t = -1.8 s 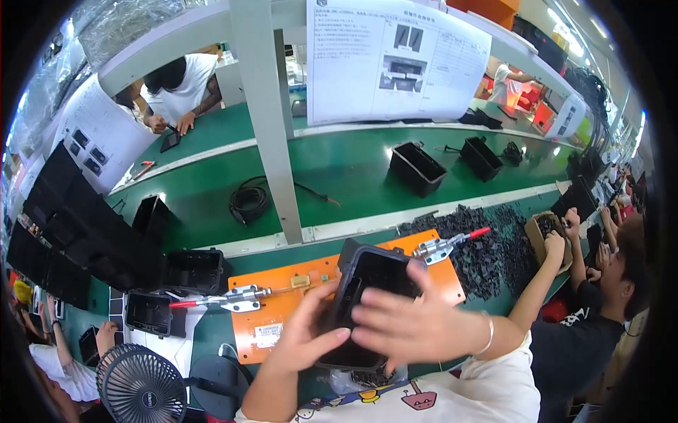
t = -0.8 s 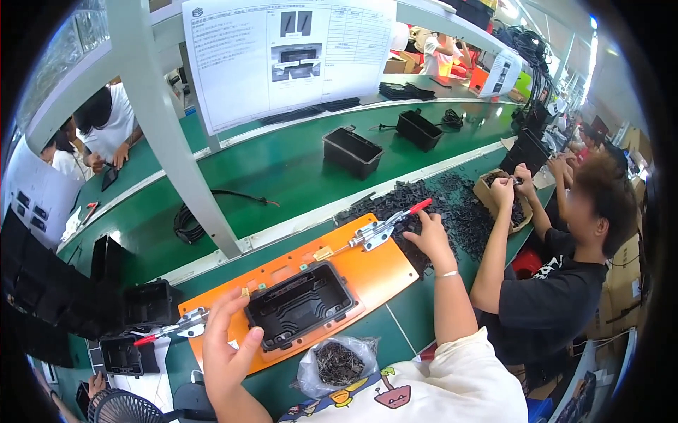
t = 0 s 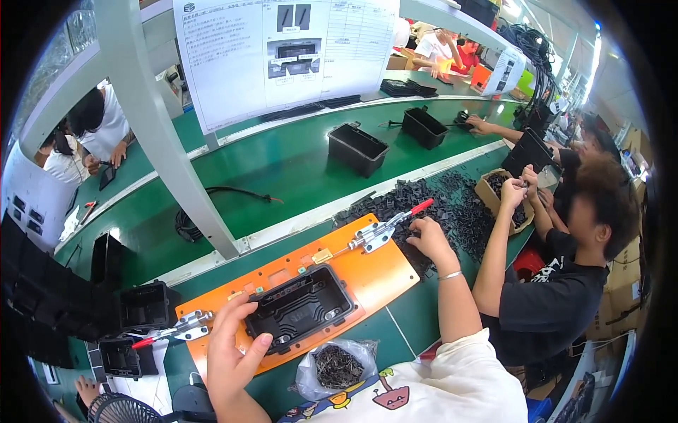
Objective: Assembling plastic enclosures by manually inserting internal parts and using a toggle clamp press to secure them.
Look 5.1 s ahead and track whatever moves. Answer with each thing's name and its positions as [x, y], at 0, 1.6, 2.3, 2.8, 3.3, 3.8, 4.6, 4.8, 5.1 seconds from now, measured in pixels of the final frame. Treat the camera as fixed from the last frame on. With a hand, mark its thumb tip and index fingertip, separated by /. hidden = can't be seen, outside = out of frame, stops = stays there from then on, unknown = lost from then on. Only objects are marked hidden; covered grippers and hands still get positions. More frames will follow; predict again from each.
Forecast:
small black plastic latch: [413, 229] [301, 328] [309, 257] stops
small black plastic latch: hidden [297, 334] hidden hidden [246, 282] [250, 284] stops
left hand: [270, 338]/[253, 309] [306, 347]/[303, 344] [288, 320]/[284, 315] [284, 320]/[279, 317] [243, 285]/[238, 282] [250, 286]/[246, 283] [331, 376]/[328, 373] stops
right hand: [411, 238]/[413, 228] [313, 330]/[306, 318] [311, 253]/[314, 248] [310, 259]/[318, 250] [311, 326]/[312, 314] [310, 336]/[319, 329] [352, 368]/[350, 365] [353, 368]/[353, 365] [339, 293]/[339, 290]

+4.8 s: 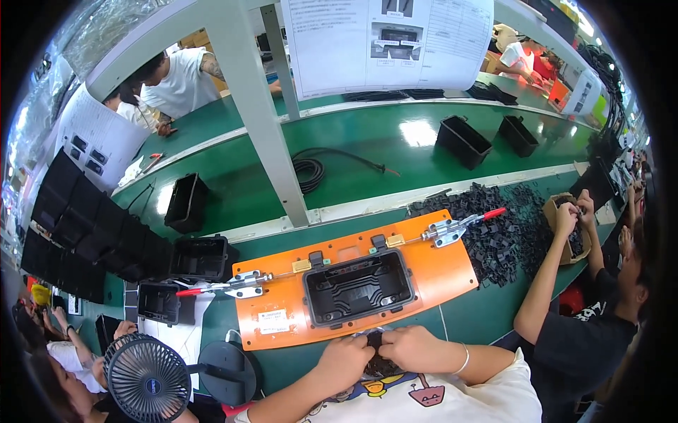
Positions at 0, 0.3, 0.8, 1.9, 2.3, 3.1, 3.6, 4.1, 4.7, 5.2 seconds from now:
red-handled toggle clamp: [463, 225] [463, 225] [463, 225] [463, 225] [469, 218] [461, 218] [453, 220] [462, 223] [427, 236] [427, 236]
left hand: [364, 361]/[364, 358] [363, 362]/[366, 359] [362, 363]/[365, 358] [381, 264]/[378, 238] [382, 257]/[380, 241] [382, 257]/[380, 240] [384, 257]/[382, 240] [269, 272]/[255, 263] [196, 289]/[183, 293] [168, 270]/[165, 270]
right hand: [390, 359]/[390, 357] [400, 281]/[401, 277] [409, 252]/[407, 238] [508, 220]/[512, 218] [526, 181]/[514, 182] [512, 161]/[495, 168] [396, 226]/[397, 200] [507, 165]/[513, 150] [322, 261]/[322, 246] [322, 264]/[325, 250]

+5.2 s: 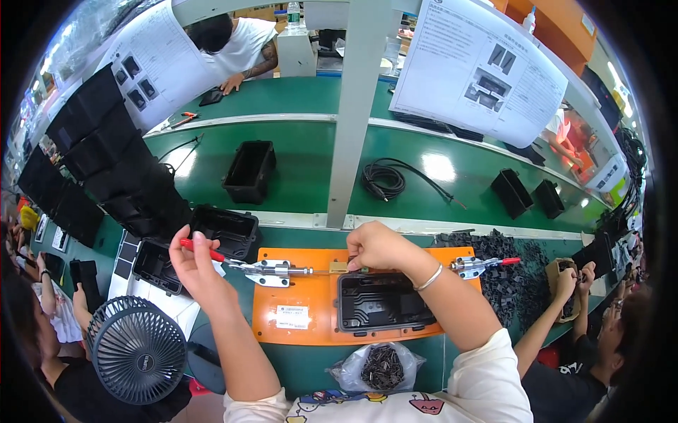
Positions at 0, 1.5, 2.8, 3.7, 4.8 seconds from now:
black plastic enclosure: [383, 301] [383, 301] [383, 301] [405, 298] [409, 261]
red-handled toggle clamp: [242, 265] [255, 271] [276, 261] [257, 272] [257, 272]
small black plastic latch: hidden hidden hidden [447, 245] [429, 223]
small black plastic latch: [353, 263] [352, 264] [353, 264] [376, 259] [382, 227]
left hand: [191, 235]/[186, 234] [314, 242]/[303, 258] [282, 241]/[274, 250] [368, 318]/[346, 316] [342, 289]/[324, 280]
right hand: [350, 270]/[357, 258] [347, 269]/[357, 258] [349, 266]/[356, 258] [449, 283]/[456, 282] [454, 252]/[470, 263]

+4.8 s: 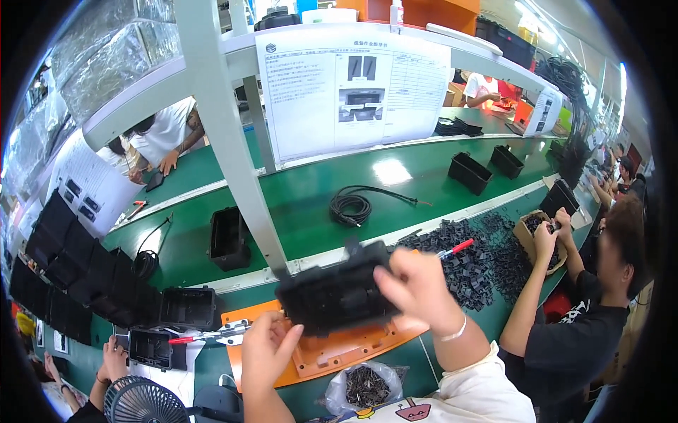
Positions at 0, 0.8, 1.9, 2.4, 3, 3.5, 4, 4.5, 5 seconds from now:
black plastic enclosure: [339, 291] [420, 187] stops
black plastic enclosure: [230, 237] [234, 232] [339, 320] stops
small black plastic latch: hidden hidden hidden hidden [452, 257] [351, 326] [321, 334] [366, 274] [358, 284]
small black plastic latch: hidden hidden hidden hidden hidden [343, 331] [314, 338] [315, 335] [316, 333]
left hand: [298, 330]/[281, 326] [260, 257]/[243, 250] [326, 366]/[315, 354] [312, 355]/[302, 350] [306, 352]/[300, 352] [342, 337]/[335, 319] [312, 337]/[315, 333] [343, 346]/[343, 338] [344, 342]/[342, 336]
right hand: [380, 268]/[402, 272] [381, 230]/[381, 237] [373, 346]/[364, 341] [441, 277]/[445, 268] [448, 265]/[452, 261] [347, 344]/[352, 320] [333, 338]/[322, 322] [365, 284]/[363, 273] [359, 285]/[357, 279]

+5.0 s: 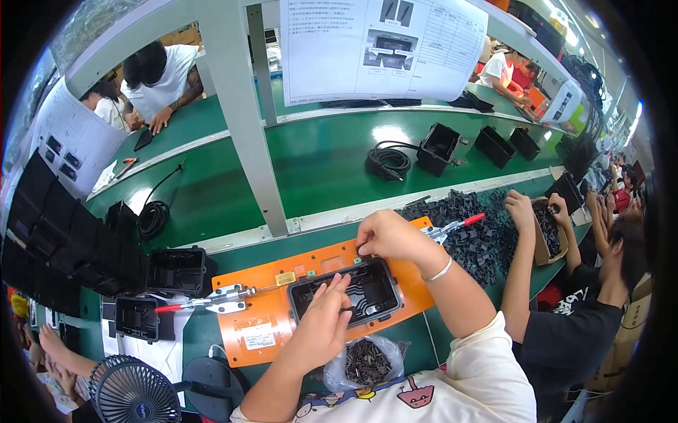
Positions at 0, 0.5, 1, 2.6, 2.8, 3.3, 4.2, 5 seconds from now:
small black plastic latch: [320, 303] [321, 300] [296, 267] stops
left hand: [347, 313]/[345, 307] [317, 300]/[317, 293] [299, 264]/[296, 259] [370, 373]/[365, 368] [362, 373]/[361, 368] [367, 364]/[365, 359] [269, 283]/[267, 281] [367, 280]/[355, 243]
right hand: [362, 250]/[361, 243] [359, 278]/[366, 259] [348, 340]/[362, 325] [362, 326]/[363, 310] [370, 313]/[372, 300] [379, 353]/[378, 339] [389, 260]/[385, 246] [478, 212]/[497, 202]

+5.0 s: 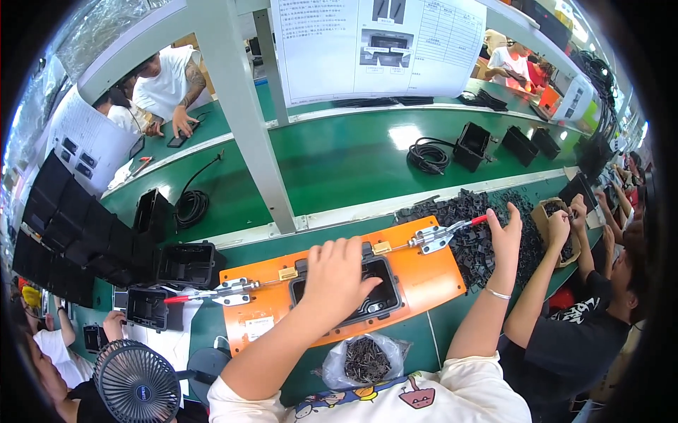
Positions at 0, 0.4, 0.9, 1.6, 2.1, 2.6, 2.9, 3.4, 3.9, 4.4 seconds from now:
red-handled toggle clamp: [212, 295] [212, 295] [212, 295] [217, 294] [214, 292] [243, 285] [224, 293] [216, 292] stops
small black plastic latch: [367, 250] [367, 250] [367, 250] [367, 250] hidden hidden hidden hidden hidden [380, 234]
left hand: [370, 279]/[358, 241] [370, 268]/[365, 245] [371, 265]/[365, 248] [192, 296]/[186, 293] [168, 291]/[164, 295] [217, 249]/[226, 269] [267, 250]/[260, 277] [140, 288]/[151, 288] [259, 293]/[246, 299] [295, 304]/[280, 308]
right hand: [488, 212]/[508, 203] [500, 196]/[488, 197] [386, 226]/[387, 209] [422, 202]/[426, 190] [309, 269]/[310, 256] [307, 270]/[311, 258] [311, 268]/[314, 258] [310, 265]/[317, 258] [347, 249]/[360, 232] [399, 277]/[418, 272]

